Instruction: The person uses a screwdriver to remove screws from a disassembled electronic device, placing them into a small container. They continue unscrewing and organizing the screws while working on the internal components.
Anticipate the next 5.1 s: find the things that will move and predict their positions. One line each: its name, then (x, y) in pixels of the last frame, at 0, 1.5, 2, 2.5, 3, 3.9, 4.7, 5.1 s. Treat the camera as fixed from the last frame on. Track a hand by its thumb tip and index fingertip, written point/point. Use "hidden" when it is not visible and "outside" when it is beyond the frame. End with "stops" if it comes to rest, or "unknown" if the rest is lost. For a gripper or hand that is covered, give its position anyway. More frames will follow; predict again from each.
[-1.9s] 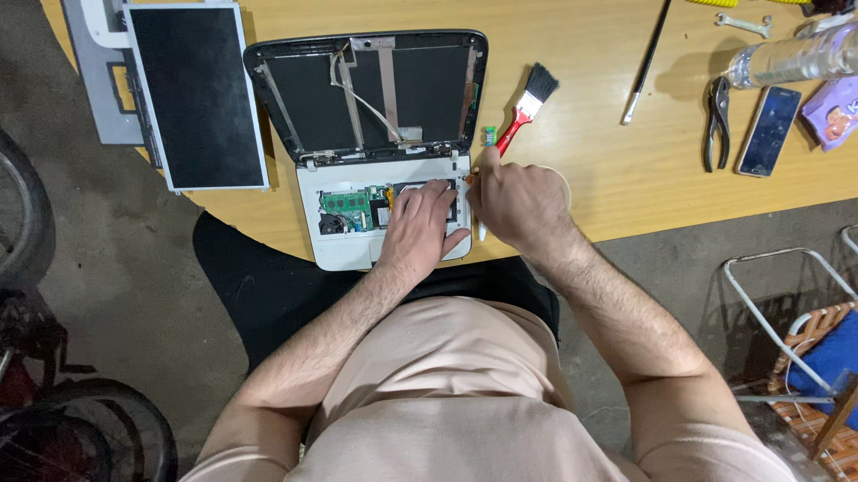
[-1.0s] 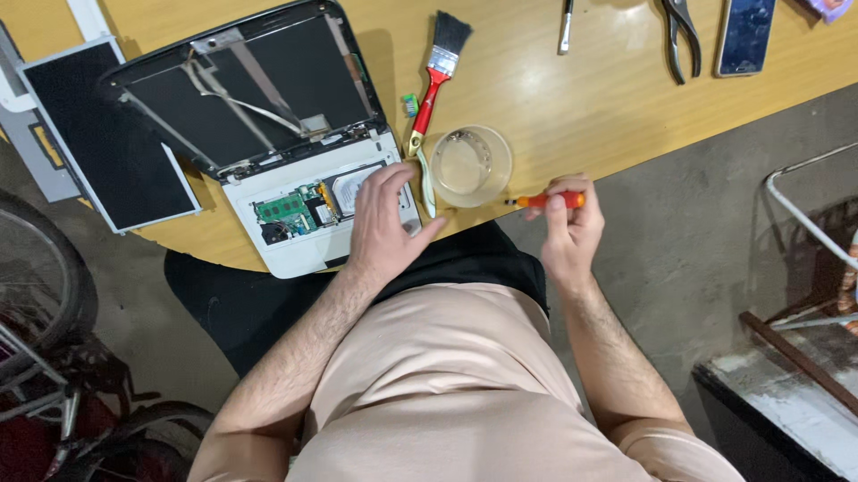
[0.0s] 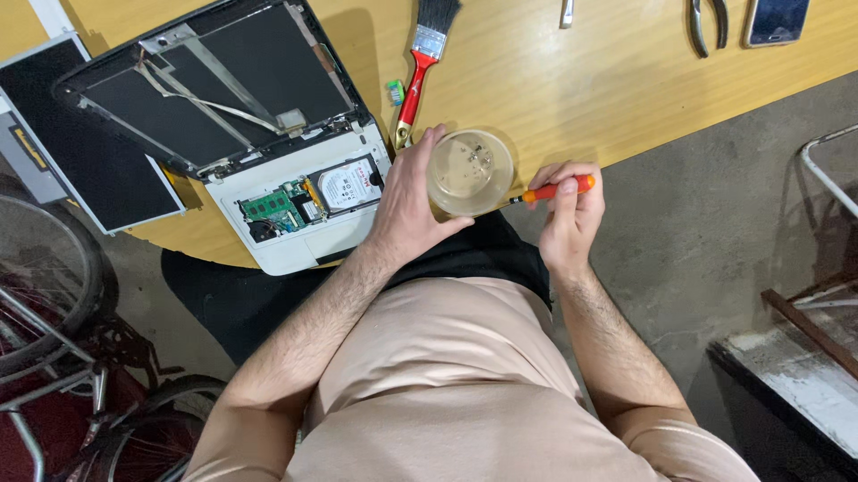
orange-handled screwdriver: (550, 191) (461, 206) (518, 178) (482, 196) (440, 214) (431, 215) (402, 244) (398, 255)
left hand: (470, 217)/(432, 125) (470, 210)/(420, 125) (478, 218)/(416, 132) (421, 248)/(406, 223) (367, 262)/(348, 245) (369, 253)/(360, 242) (355, 246)/(357, 238) (353, 246)/(356, 239)
right hand: (573, 179)/(555, 182) (449, 206)/(450, 200) (528, 168)/(527, 170) (506, 184)/(497, 189) (458, 196)/(455, 205) (447, 198)/(443, 208) (411, 239)/(422, 227) (390, 251)/(410, 244)

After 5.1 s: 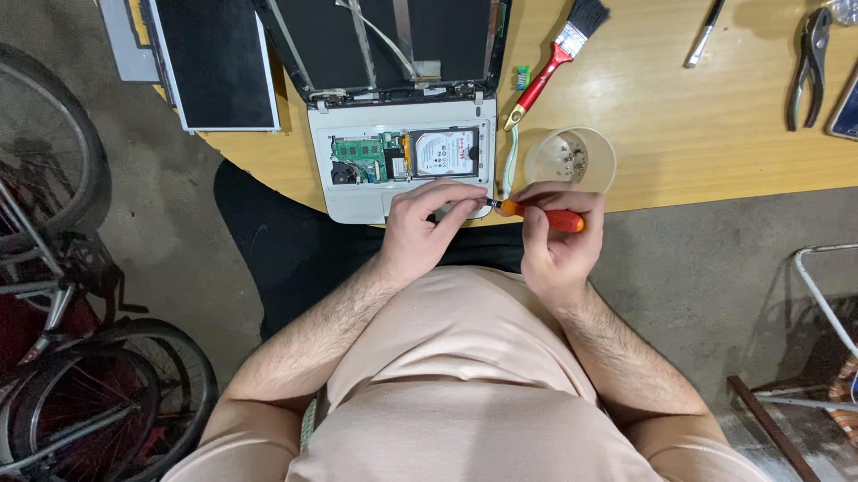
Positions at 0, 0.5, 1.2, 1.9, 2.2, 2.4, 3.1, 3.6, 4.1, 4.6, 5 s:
orange-handled screwdriver: (531, 214) (497, 206) (430, 187) (424, 187) (421, 194) (411, 194) (395, 188) (396, 188) (408, 191) (415, 191) (415, 188)
left hand: (473, 199)/(484, 191) (410, 232)/(409, 222) (400, 236)/(395, 201) (405, 233)/(399, 196) (405, 232)/(401, 190) (406, 232)/(402, 190) (398, 226)/(401, 194) stops
right hand: (527, 206)/(543, 207) (482, 203)/(510, 202) (423, 185)/(437, 183) (413, 189)/(425, 181) (410, 197)/(412, 190) (409, 195)/(401, 193) (396, 189)/(421, 193) (397, 194)/(417, 195) (410, 196)/(421, 190) (419, 197)/(425, 187) (413, 192)/(414, 184)

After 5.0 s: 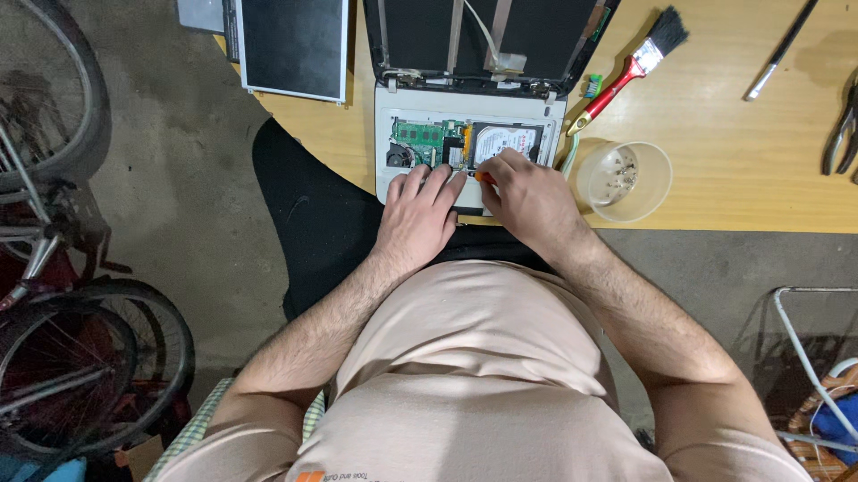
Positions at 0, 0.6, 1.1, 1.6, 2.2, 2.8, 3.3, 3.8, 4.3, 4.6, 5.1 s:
orange-handled screwdriver: (485, 177) (509, 152) (495, 169) (491, 168) (488, 172) (483, 174) (478, 180) (482, 183) (484, 178) stops
left hand: (451, 214)/(464, 175) (453, 213)/(464, 175) (452, 213)/(462, 176) (452, 212)/(462, 176) (451, 212)/(461, 177) (470, 176)/(470, 168) (474, 182)/(472, 169) (468, 182)/(467, 150) (469, 179)/(461, 145) stops
right hand: (483, 180)/(484, 172) (485, 159)/(489, 150) (474, 177)/(483, 165) (473, 176)/(484, 164) (474, 179)/(479, 168) (468, 180)/(471, 169) (471, 185)/(477, 171) (474, 190)/(490, 185) (479, 181)/(473, 161) (482, 183)/(485, 169) (483, 183)/(488, 170)

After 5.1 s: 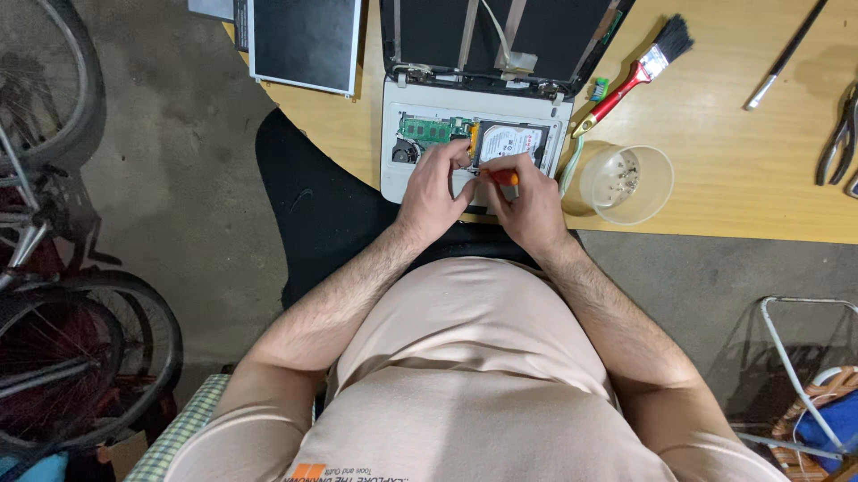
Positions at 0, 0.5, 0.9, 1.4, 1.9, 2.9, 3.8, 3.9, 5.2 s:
orange-handled screwdriver: (496, 175) (499, 173) (508, 173) (501, 175) (503, 174) (475, 174) (482, 173) stops
left hand: (471, 182)/(468, 142) (464, 181)/(469, 173) (458, 189)/(465, 177) (459, 186)/(464, 176) (457, 187)/(465, 178) (473, 176)/(472, 169) (473, 177)/(471, 169) (472, 179)/(470, 169) (475, 180)/(479, 171)
right hand: (488, 183)/(495, 170) (488, 178)/(496, 165) (495, 173)/(508, 164) (490, 178)/(499, 166) (489, 177)/(499, 166) (478, 176)/(495, 187) (481, 178)/(501, 175) (481, 176)/(502, 179) (492, 184)/(504, 188)

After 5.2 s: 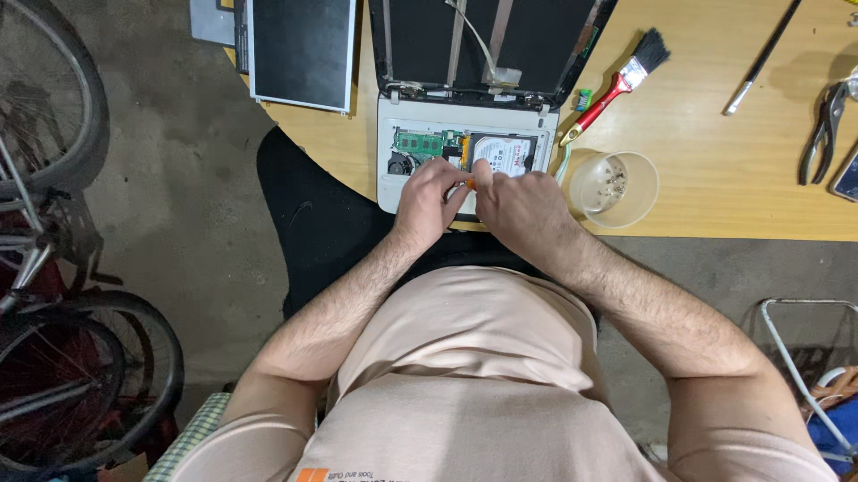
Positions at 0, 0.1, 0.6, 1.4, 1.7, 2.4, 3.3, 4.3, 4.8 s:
left hand: (467, 186)/(470, 177) (471, 187)/(470, 176) (469, 186)/(469, 178) (470, 183)/(473, 179) (468, 181)/(473, 176) (475, 203)/(464, 163) (467, 198)/(464, 162) stops
right hand: (482, 188)/(494, 191) (481, 183)/(497, 196) (471, 195)/(483, 168) (480, 185)/(493, 191) (481, 185)/(492, 185) (477, 181)/(494, 183) (477, 176)/(487, 170) (464, 170)/(481, 181) (468, 177)/(484, 186)

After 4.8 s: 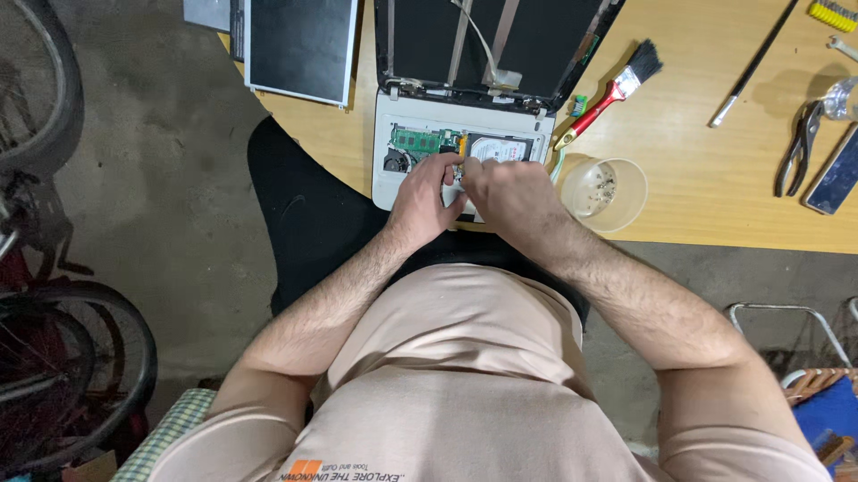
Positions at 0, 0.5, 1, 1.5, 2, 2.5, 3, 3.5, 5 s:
orange-handled screwdriver: (464, 181) (464, 179) (467, 179) (465, 176) (486, 202) (507, 227) (563, 255) (623, 269) (669, 230)
left hand: (462, 198)/(461, 164) (459, 196)/(460, 163) (464, 196)/(461, 164) (464, 195)/(461, 163) (462, 194)/(461, 164) (476, 215)/(479, 215) (519, 253)/(523, 254) (580, 252)/(585, 250) (611, 230)/(638, 134)
right hand: (467, 178)/(482, 187) (468, 180)/(482, 188) (478, 173)/(481, 179) (478, 173)/(479, 179) (473, 175)/(477, 183) (497, 234)/(506, 221) (548, 258)/(553, 247) (596, 256)/(607, 256) (657, 217)/(669, 225)

